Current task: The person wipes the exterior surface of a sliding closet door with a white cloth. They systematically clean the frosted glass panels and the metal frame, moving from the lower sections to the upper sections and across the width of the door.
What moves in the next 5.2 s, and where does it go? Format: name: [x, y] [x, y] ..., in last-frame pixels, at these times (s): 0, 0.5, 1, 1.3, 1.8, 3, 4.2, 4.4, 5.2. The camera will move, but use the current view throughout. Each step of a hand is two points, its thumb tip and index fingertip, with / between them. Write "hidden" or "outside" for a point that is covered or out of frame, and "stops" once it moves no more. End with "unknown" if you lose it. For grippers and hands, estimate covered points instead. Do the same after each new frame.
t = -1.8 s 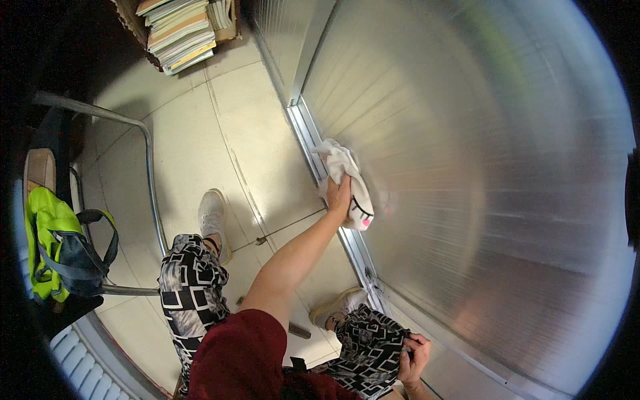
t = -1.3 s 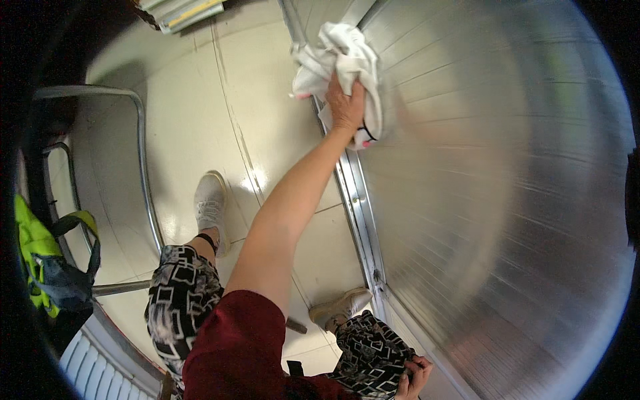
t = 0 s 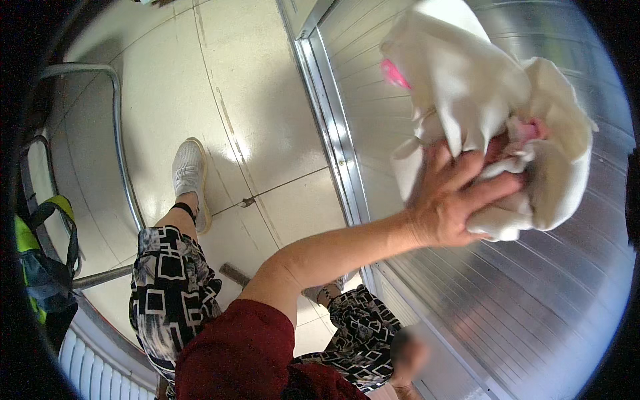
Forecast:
white cloth with pink and black print: [485, 120] [363, 190] [354, 158] [360, 232] [349, 311] [387, 235] [386, 283] [389, 296] [364, 245]
left hand: [486, 217]/[499, 165] [380, 194]/[367, 180] [374, 178]/[354, 160] [370, 197]/[388, 214] [405, 286]/[407, 287] [299, 295]/[314, 279] [287, 292]/[301, 278] [299, 293]/[314, 278] [279, 296]/[297, 282]
right hand: [407, 347]/[410, 339] [404, 352]/[409, 343] [396, 355]/[400, 345] [388, 340]/[394, 329] [404, 287]/[381, 258] [395, 248]/[393, 233] [384, 288]/[384, 276] [400, 306]/[399, 292] [368, 265]/[379, 253]

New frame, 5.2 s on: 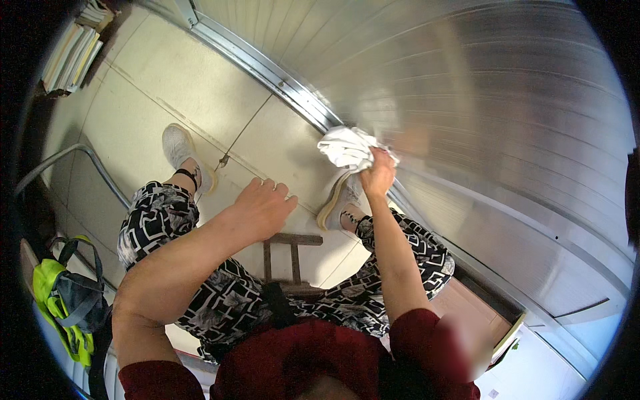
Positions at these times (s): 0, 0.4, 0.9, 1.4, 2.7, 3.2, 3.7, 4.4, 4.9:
white cloth with pink and black print: [353, 149] [338, 140] [350, 147] [345, 146] [379, 157] [388, 151] [609, 252] [344, 146] [311, 118]
left hand: [275, 223]/[286, 202] [269, 237]/[280, 216] [277, 248]/[290, 225] [274, 234]/[294, 210] [287, 218]/[301, 205] [287, 216]/[300, 203] [279, 222]/[290, 202] [267, 236]/[279, 212] [272, 239]/[289, 213]
right hand: [369, 168]/[372, 149] [351, 152]/[359, 143] [355, 147]/[364, 152] [358, 147]/[356, 142] [386, 158]/[379, 145] [399, 156]/[403, 146] [582, 256]/[596, 279] [351, 153]/[357, 149] [331, 111]/[330, 106]

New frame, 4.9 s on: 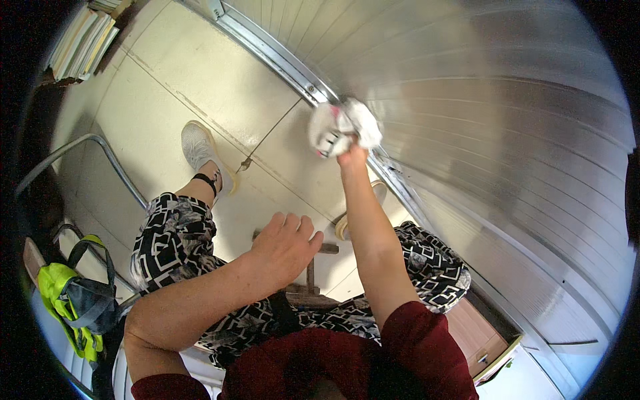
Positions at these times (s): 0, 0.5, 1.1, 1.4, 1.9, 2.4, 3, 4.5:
white cloth with pink and black print: [344, 127] [362, 113] [377, 127] [438, 188] [394, 161] [384, 145] [442, 181] [384, 133]
left hand: [294, 259]/[315, 234] [298, 251]/[312, 235] [298, 249]/[311, 232] [303, 249]/[317, 233] [301, 244]/[312, 230] [295, 258]/[312, 240] [300, 244]/[314, 230] [311, 244]/[322, 229]
right hand: [365, 123]/[364, 116] [372, 115]/[366, 106] [383, 120]/[376, 110] [449, 177]/[439, 164] [401, 148]/[394, 141] [391, 134]/[381, 124] [448, 176]/[436, 161] [386, 117]/[377, 109]

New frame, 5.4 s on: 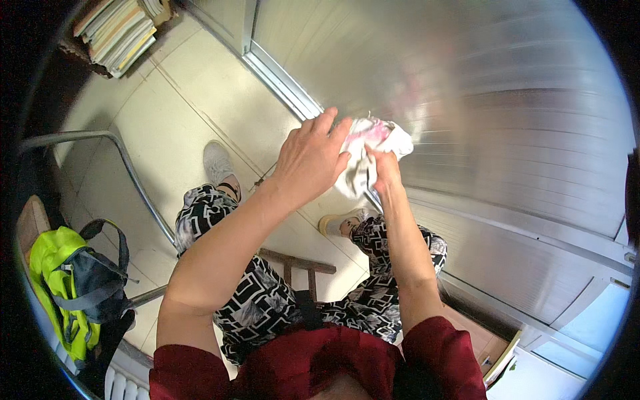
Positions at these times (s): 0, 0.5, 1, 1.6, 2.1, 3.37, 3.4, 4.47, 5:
white cloth with pink and black print: [368, 150] [328, 161] [355, 156] [276, 73] [274, 74] [350, 157] [357, 164] [335, 115] [320, 131]
left hand: [347, 166]/[346, 128] [328, 158]/[317, 144] [353, 149]/[354, 157] [281, 73]/[271, 75] [284, 74]/[272, 77] [352, 150]/[344, 155] [359, 158]/[351, 164] [346, 114]/[332, 117] [324, 123]/[322, 127]
right hand: [364, 148]/[363, 140] [346, 192]/[345, 167] [348, 200]/[340, 176] [334, 178]/[323, 155] [336, 165]/[327, 148] [362, 216]/[352, 189] [361, 215]/[351, 189] [369, 228]/[357, 210] [364, 218]/[354, 201]

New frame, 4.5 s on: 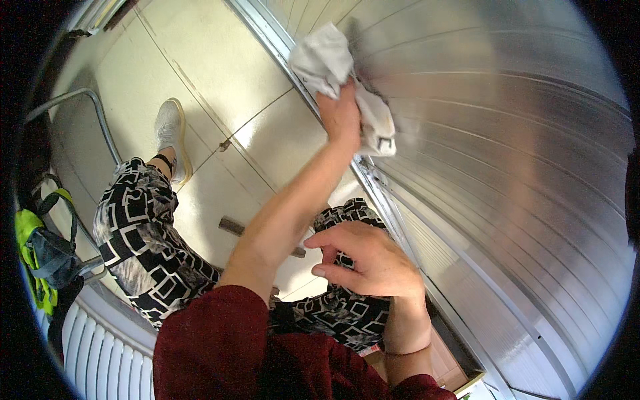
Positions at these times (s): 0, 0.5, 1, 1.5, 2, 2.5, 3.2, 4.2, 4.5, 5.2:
white cloth with pink and black print: [343, 88] [325, 101] [344, 117] [268, 12] [292, 19] [375, 165] [389, 160] [350, 188] [471, 246] [502, 224]
left hand: [356, 91]/[339, 89] [331, 93]/[330, 96] [344, 108]/[331, 108] [279, 11]/[267, 17] [296, 11]/[291, 23] [380, 152]/[373, 156] [394, 151]/[379, 146] [373, 153]/[394, 167] [321, 186]/[324, 167] [277, 223]/[299, 197]
right hand: [322, 271]/[313, 243] [320, 256]/[315, 229] [308, 220]/[300, 191] [291, 206]/[284, 173] [295, 213]/[288, 183] [320, 228]/[318, 198] [340, 232]/[343, 201] [333, 231]/[384, 161] [452, 269]/[498, 262] [496, 245]/[498, 229]

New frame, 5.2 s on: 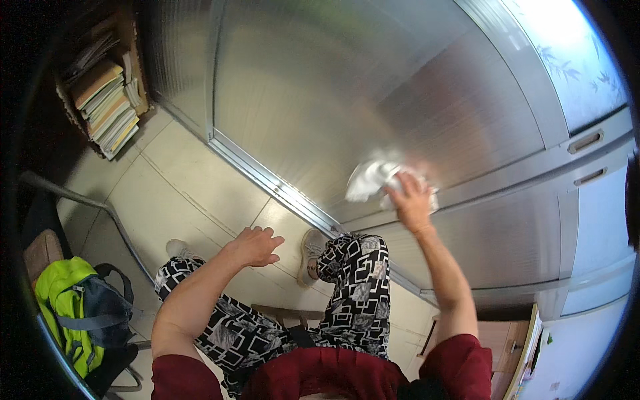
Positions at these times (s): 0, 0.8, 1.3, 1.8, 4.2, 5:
white cloth with pink and black print: [390, 184] [404, 21] [349, 117] [385, 165] hidden [371, 114]
right hand: [399, 197]/[388, 187] [410, 64]/[403, 28] [368, 131]/[350, 117] [396, 175]/[386, 165] unknown

